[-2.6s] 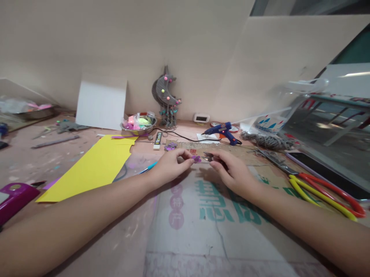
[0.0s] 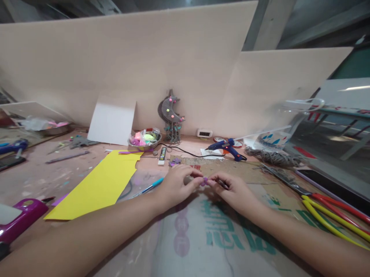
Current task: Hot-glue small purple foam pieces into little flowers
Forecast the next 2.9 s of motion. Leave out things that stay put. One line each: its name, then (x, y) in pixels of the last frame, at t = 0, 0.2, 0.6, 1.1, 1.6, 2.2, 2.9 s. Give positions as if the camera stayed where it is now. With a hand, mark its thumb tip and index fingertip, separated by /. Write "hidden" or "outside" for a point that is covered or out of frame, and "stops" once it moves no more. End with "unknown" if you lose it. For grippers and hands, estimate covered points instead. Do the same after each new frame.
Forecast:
small dark metal snips: (223, 185) (221, 186) (220, 185) (221, 184) (221, 184) (212, 176) (209, 178)
left hand: (203, 179)/(203, 179) (201, 179)/(200, 183) (199, 175)/(201, 184) (202, 181)/(204, 177) (203, 184)/(203, 181) (200, 179)/(196, 184) (200, 180)/(195, 184)
right hand: (207, 181)/(208, 187) (206, 184)/(207, 189) (206, 183)/(206, 189) (207, 181)/(206, 187) (208, 182)/(206, 186) (215, 181)/(207, 173) (212, 181)/(205, 175)

